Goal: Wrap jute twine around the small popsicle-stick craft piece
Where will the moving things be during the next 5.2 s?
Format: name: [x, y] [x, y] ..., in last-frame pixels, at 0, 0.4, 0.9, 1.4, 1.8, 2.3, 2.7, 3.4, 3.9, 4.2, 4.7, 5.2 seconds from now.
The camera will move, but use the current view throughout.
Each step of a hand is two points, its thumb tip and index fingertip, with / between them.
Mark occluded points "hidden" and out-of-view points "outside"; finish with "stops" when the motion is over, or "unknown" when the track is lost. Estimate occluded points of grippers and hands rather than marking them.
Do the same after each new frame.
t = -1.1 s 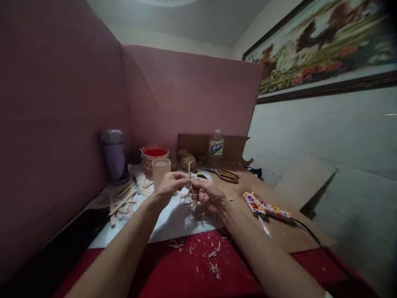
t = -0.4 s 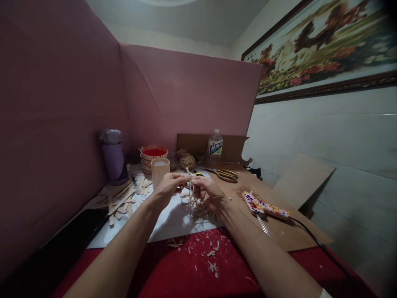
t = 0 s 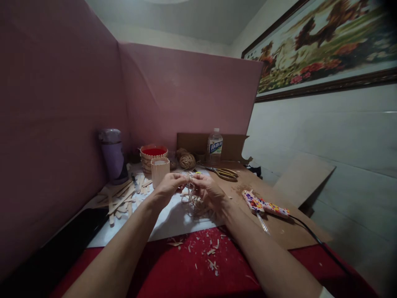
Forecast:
left hand: [191, 179]/[188, 186] [189, 178]/[186, 183] [188, 180]/[185, 182] [193, 182]/[192, 187] [188, 180]/[194, 175] [193, 182]/[193, 185] [188, 178]/[188, 178] [195, 180]/[195, 181] stops
right hand: [192, 180]/[192, 180] [191, 184]/[189, 182] [214, 174]/[214, 162] [191, 177]/[191, 184] [193, 182]/[191, 185] [199, 174]/[198, 174] [189, 178]/[189, 188] [195, 176]/[194, 176] stops

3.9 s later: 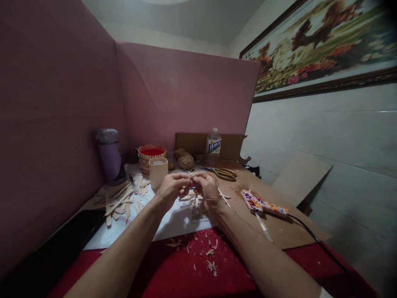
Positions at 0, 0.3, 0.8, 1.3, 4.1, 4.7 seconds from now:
short length of jute twine: [191, 177] [191, 177] [191, 177] [191, 176] [183, 171] [184, 173]
left hand: [193, 181]/[193, 180] [192, 179]/[192, 178] [191, 179]/[191, 179] [191, 177]/[192, 179] [184, 173]/[181, 179] [184, 173]/[183, 175]
right hand: [194, 177]/[192, 177] [195, 177]/[193, 178] [195, 176]/[193, 176] [194, 177]/[193, 177] [194, 172]/[191, 184] [186, 171]/[186, 172]

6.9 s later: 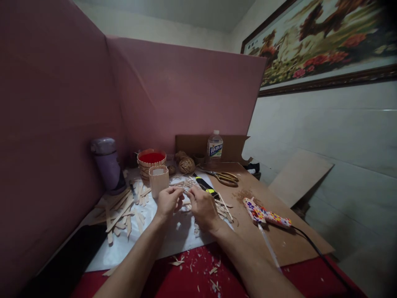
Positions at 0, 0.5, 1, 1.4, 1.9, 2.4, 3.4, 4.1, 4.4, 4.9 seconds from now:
left hand: [186, 189]/[184, 193] [193, 191]/[192, 195] [190, 195]/[193, 192] [192, 193]/[193, 193] [189, 192]/[190, 191] [188, 193]/[189, 189] [190, 191]/[189, 189] [189, 190]/[192, 190] [188, 189]/[194, 190] [187, 186]/[187, 187]
right hand: [188, 193]/[187, 197] [196, 186]/[194, 190] [197, 186]/[195, 190] [197, 185]/[195, 188] [193, 193]/[190, 194] [195, 194]/[192, 196] [195, 191]/[194, 192] [197, 183]/[193, 183] [195, 183]/[190, 196] [190, 188]/[193, 193]

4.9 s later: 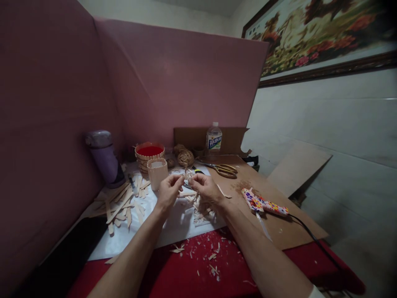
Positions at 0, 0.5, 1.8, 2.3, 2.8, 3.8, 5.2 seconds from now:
short length of jute twine: [187, 177] [186, 180] [191, 186] [193, 190] [193, 189] [190, 190] [191, 196]
left hand: [186, 178]/[186, 179] [188, 180]/[188, 185] [189, 185]/[192, 191] [191, 193]/[195, 193] [195, 194]/[194, 196] [193, 193]/[192, 195] [189, 199]/[192, 203]
right hand: [189, 180]/[192, 185] [190, 181]/[192, 189] [199, 188]/[195, 189] [201, 189]/[194, 189] [198, 188]/[193, 189] [194, 187]/[192, 187] [194, 196]/[194, 193]

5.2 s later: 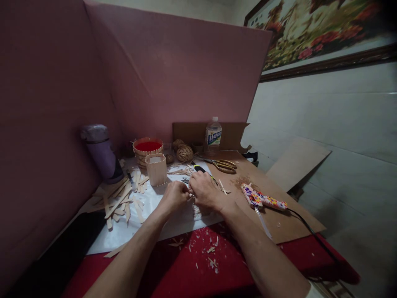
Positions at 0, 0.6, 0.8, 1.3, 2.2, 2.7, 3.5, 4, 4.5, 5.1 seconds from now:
short length of jute twine: [189, 191] [190, 189] [189, 188] [187, 185] [187, 183] [187, 182] [186, 182] [184, 178] stops
left hand: [188, 194]/[190, 198] [192, 190]/[189, 196] [191, 188]/[190, 193] [190, 184]/[187, 188] [188, 184]/[187, 186] [189, 181]/[184, 186] [189, 183]/[185, 186] [186, 176]/[185, 180] [186, 177]/[185, 181] [188, 179]/[183, 184]
right hand: [193, 191]/[192, 188] [190, 181]/[192, 181] [192, 180]/[193, 181] [199, 185]/[190, 184] [194, 182]/[186, 183] [192, 182]/[185, 182] [189, 182]/[189, 188] stops

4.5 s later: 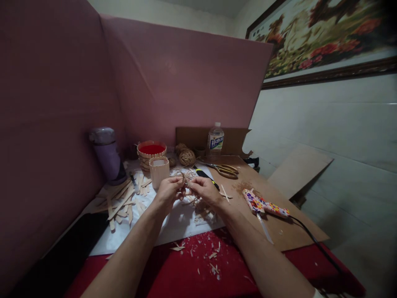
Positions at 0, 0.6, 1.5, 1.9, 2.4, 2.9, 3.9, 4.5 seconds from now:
right hand: [189, 183]/[191, 189] [191, 185]/[191, 190] [190, 184]/[192, 188] [191, 186]/[194, 190] [191, 184]/[195, 189] [194, 180]/[198, 185] stops

